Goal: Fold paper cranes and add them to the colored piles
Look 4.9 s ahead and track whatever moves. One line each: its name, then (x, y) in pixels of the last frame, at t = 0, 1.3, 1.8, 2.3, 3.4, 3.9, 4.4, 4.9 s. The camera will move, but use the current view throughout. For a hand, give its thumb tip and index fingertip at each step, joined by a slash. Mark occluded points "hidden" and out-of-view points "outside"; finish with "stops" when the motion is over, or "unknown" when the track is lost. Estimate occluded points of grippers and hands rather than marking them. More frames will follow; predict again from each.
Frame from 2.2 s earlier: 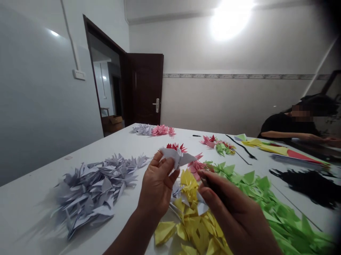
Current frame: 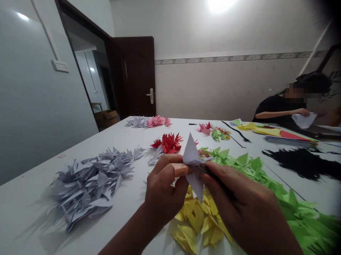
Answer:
black pointed tool: (216, 179) hidden hidden (252, 176) (198, 174) (224, 165) (242, 167) (218, 177)
pale lavender paper crane: (193, 164) (191, 184) stops
pale lavender paper crane: (156, 156) (156, 156) (155, 157) (154, 158) (156, 141) (190, 156) (179, 150) (187, 156)
left hand: (183, 174)/(198, 172) (181, 168)/(181, 158) unknown

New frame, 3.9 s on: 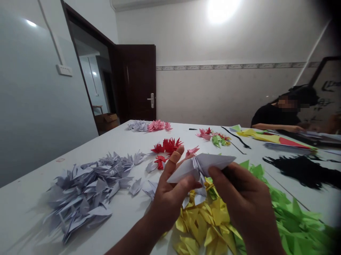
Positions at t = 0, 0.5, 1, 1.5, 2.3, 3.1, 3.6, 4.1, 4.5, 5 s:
black pointed tool: (230, 175) (249, 178) (225, 188) (226, 190) (217, 187) (218, 189) (217, 187) (216, 185) (208, 189) (212, 190)
pale lavender paper crane: (198, 166) (186, 160) (199, 168) (202, 168) hidden hidden (186, 192) (189, 195) hidden hidden
pale lavender paper crane: (136, 186) (136, 186) (136, 186) (136, 186) (136, 186) (136, 186) (136, 186) (137, 190) (162, 152) (179, 164)
left hand: (192, 175)/(182, 149) (188, 169)/(177, 149) (198, 177)/(190, 154) (199, 178)/(192, 156) (179, 161)/(195, 161) (181, 163)/(195, 165) (187, 187)/(183, 172) (137, 189)/(140, 184) (159, 149)/(154, 150) (181, 161)/(176, 158)
right hand: (209, 169)/(209, 177) (240, 184)/(230, 162) (215, 185)/(205, 175) (216, 184)/(204, 177) (206, 184)/(198, 171) (208, 185)/(200, 170) unknown

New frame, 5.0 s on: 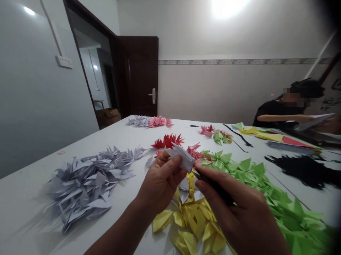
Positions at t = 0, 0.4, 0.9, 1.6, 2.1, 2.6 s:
black pointed tool: (214, 187) (215, 186) (216, 186) (223, 190) stops
pale lavender paper crane: (182, 157) (185, 158) (186, 159) (196, 173) (200, 174) (201, 174)
left hand: (182, 156)/(177, 153) (182, 156)/(177, 153) (183, 157)/(177, 155) (183, 178)/(194, 167) (180, 177)/(200, 165) (183, 177)/(204, 166)
right hand: (203, 182)/(194, 167) (203, 181)/(195, 170) (204, 180)/(195, 171) (210, 190)/(199, 174) (209, 185)/(196, 173) (210, 183)/(196, 173)

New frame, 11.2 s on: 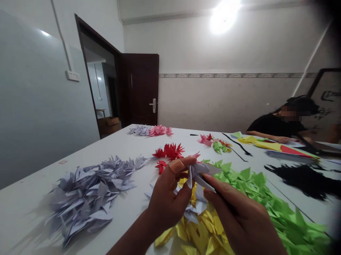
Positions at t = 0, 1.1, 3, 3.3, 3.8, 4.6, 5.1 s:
black pointed tool: (223, 198) (221, 201) hidden (220, 192) (216, 197) (220, 196) (230, 192)
pale lavender paper crane: (200, 174) (182, 157) hidden hidden hidden hidden hidden
pale lavender paper crane: hidden hidden hidden hidden (154, 153) (184, 167) (200, 178)
left hand: (192, 182)/(194, 160) (181, 161)/(178, 156) (130, 169)/(133, 167) (130, 175)/(132, 176) (152, 155)/(149, 149) (182, 171)/(180, 162) (191, 187)/(203, 185)
right hand: (210, 190)/(198, 176) (212, 198)/(202, 178) unknown

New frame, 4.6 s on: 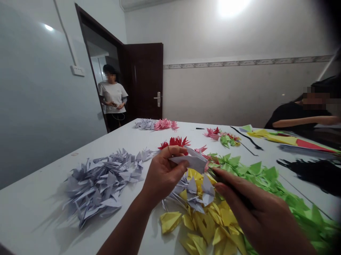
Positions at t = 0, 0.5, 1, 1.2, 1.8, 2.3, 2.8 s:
black pointed tool: (232, 190) (243, 187) (258, 192) (256, 199) outside outside outside
pale lavender paper crane: (192, 160) (209, 171) (218, 167) (213, 181) (224, 236) (181, 244) outside
left hand: (190, 164)/(187, 155) (200, 180)/(214, 179) (216, 186)/(211, 176) (212, 191)/(212, 190) (201, 236)/(218, 235) outside/(181, 241) outside/(168, 238)
right hand: (223, 185)/(212, 171) (223, 182)/(221, 183) (231, 182)/(227, 185) (233, 190)/(230, 185) outside outside outside

